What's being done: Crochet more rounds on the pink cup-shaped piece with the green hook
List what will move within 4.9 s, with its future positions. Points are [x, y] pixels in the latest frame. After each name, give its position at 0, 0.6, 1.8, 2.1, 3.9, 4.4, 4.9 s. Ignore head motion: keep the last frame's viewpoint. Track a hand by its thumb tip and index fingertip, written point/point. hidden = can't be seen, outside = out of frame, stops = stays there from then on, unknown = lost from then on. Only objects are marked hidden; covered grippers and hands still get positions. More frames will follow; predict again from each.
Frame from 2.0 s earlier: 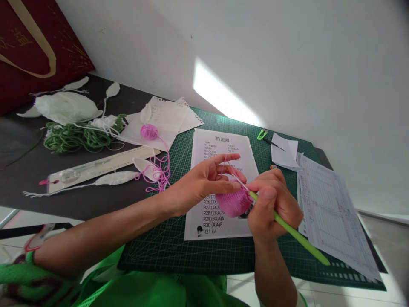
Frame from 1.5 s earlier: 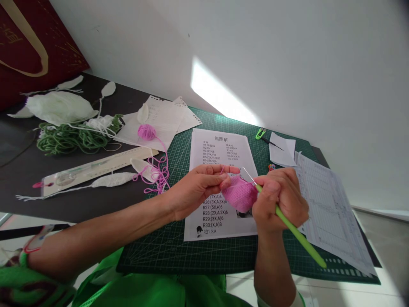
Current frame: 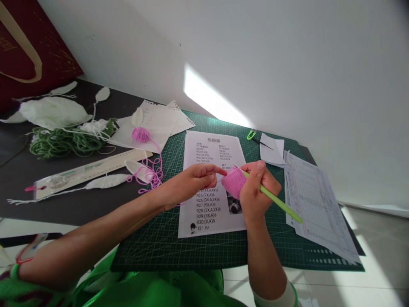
pink cup-shaped crochet piece: [235, 183] [233, 192] [226, 195] [230, 193] hidden [243, 187] [231, 203]
green crochet hook: [268, 194] [261, 177] [260, 187] [262, 184] hidden [270, 172] [252, 180]
left hand: [222, 176]/[230, 178] [219, 160]/[222, 144] [227, 180]/[222, 146] [222, 166]/[217, 141] [158, 130]/[156, 119] [146, 176]/[161, 158] [216, 204]/[214, 231]
right hand: [256, 164]/[238, 173] [245, 156]/[236, 179] [241, 166]/[233, 186] [246, 163]/[235, 183] unknown

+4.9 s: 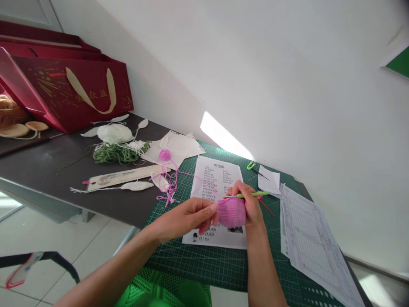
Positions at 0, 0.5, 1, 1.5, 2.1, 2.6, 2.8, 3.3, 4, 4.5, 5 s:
pink cup-shaped crochet piece: [231, 212] [232, 218] [235, 220] [234, 217] [225, 210] [226, 208] [225, 209] [221, 210] [216, 218] [214, 272] outside
green crochet hook: [248, 195] [245, 198] [246, 198] [247, 198] [246, 198] [247, 203] [247, 207] [246, 212] [247, 223] [262, 302] outside
left hand: [220, 205]/[217, 229] [197, 174]/[206, 169] [204, 183]/[213, 184] [217, 206]/[224, 195] [219, 186]/[224, 183] [229, 198]/[228, 184] [228, 197]/[227, 183] [226, 198]/[227, 185] [220, 207]/[224, 189] [217, 252]/[228, 214] [214, 304]/[230, 238]
right hand: [238, 182]/[237, 200] [237, 184]/[238, 204] [241, 185]/[241, 205] [240, 183]/[239, 204] [234, 184]/[228, 200] [237, 186]/[228, 202] [237, 188]/[228, 203] [233, 192]/[223, 202] [235, 199]/[222, 211] [242, 247]/[221, 251] [238, 284]/[218, 302]

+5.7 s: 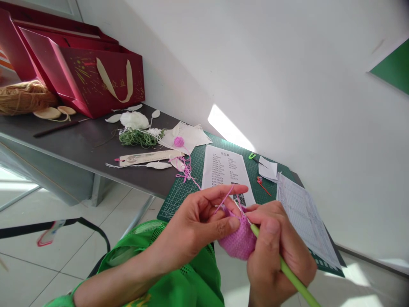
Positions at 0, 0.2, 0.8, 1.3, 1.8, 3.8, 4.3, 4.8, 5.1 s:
pink cup-shaped crochet piece: [238, 238] [239, 240] [244, 235] [250, 246] [253, 254] [257, 243] [258, 241] [246, 194] [245, 193]
green crochet hook: [279, 261] [279, 262] [285, 265] [308, 265] [327, 278] [315, 271] [301, 260] [267, 230] [271, 210]
left hand: [245, 222]/[250, 190] [247, 222]/[252, 190] [251, 220]/[252, 190] [252, 229]/[260, 197] [261, 233]/[269, 202] [266, 225]/[266, 199] [270, 224]/[262, 194] [258, 195]/[247, 175] [260, 186]/[259, 174]
right hand: [263, 219]/[244, 225] [264, 219]/[245, 223] [282, 228]/[252, 222] [288, 227]/[260, 235] [291, 248]/[262, 248] [297, 234]/[279, 241] [277, 220]/[267, 235] [261, 194]/[257, 208] [263, 184]/[256, 193]

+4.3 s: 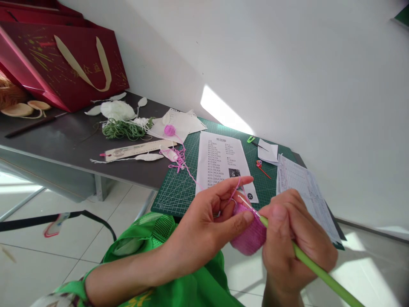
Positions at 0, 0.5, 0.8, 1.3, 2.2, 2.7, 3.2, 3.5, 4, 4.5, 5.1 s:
pink cup-shaped crochet piece: [249, 232] [238, 181] [238, 180] [231, 162] [229, 164] [230, 165] [232, 164] [232, 163] [233, 160] [235, 157] [235, 163]
green crochet hook: [297, 252] [261, 218] [267, 196] [256, 162] [265, 163] [264, 165] [254, 166] [253, 167] [253, 168] [259, 163] [257, 162]
left hand: [263, 214]/[255, 180] [251, 181]/[240, 160] [254, 172]/[253, 158] [241, 152]/[243, 145] [238, 154]/[241, 148] [238, 156]/[243, 149] [240, 155]/[243, 146] [241, 155]/[238, 143] [232, 150]/[238, 147] [231, 146]/[236, 145] [239, 154]/[235, 135]
right hand: [271, 208]/[260, 225] [255, 180]/[250, 195] [258, 169]/[250, 179] [244, 145]/[246, 160] [253, 148]/[253, 166] [253, 149]/[251, 165] [246, 152]/[240, 158] [246, 154]/[236, 157] [251, 154]/[240, 157] [254, 148]/[241, 156] [250, 148]/[238, 157]

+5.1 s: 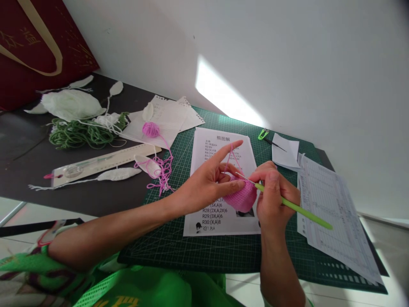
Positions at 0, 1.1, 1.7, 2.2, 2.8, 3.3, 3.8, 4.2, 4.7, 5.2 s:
pink cup-shaped crochet piece: [242, 196] [235, 206] [232, 200] [234, 184] [235, 191] [234, 193] [240, 201] [240, 198] [237, 194] [239, 194]
green crochet hook: [283, 201] [289, 204] [295, 209] [261, 209] [274, 217] [296, 212] [287, 210] [281, 211] [269, 221] [279, 209]
left hand: [250, 184]/[243, 142] [245, 193]/[248, 158] [243, 192]/[242, 156] [239, 177]/[233, 146] [244, 177]/[237, 149] [246, 179]/[238, 153] [250, 188]/[247, 161] [255, 184]/[247, 156] [256, 181]/[241, 153] [252, 187]/[242, 148]
right hand: [270, 172]/[248, 185] [277, 183]/[248, 195] [264, 186]/[243, 192] [247, 174]/[241, 187] [261, 188]/[245, 188] [274, 182]/[257, 193] [269, 181]/[255, 191] [262, 178]/[252, 196] [255, 179]/[250, 198] [261, 176]/[249, 193]

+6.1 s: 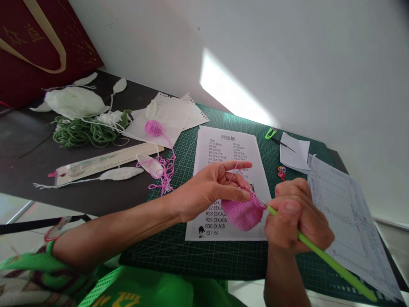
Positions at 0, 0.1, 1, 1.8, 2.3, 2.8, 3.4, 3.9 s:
pink cup-shaped crochet piece: [243, 211] [244, 210] [248, 211] [250, 206] [259, 194] [253, 196] [249, 202] [250, 203]
green crochet hook: [307, 242] [317, 241] [298, 241] [306, 243] [308, 238] [309, 212] [294, 201] [291, 202]
left hand: [261, 199]/[255, 165] [259, 198]/[255, 166] [260, 201]/[264, 169] [253, 175]/[259, 159] [256, 180]/[263, 178] [248, 167]/[254, 162] [266, 192]/[256, 146] [263, 198]/[254, 148]
right hand: [287, 199]/[270, 214] [292, 198]/[277, 216] [280, 198]/[268, 208] [294, 204]/[267, 204] [302, 206]/[274, 195] [296, 180]/[266, 192] [284, 175]/[259, 192] [281, 176]/[259, 194]

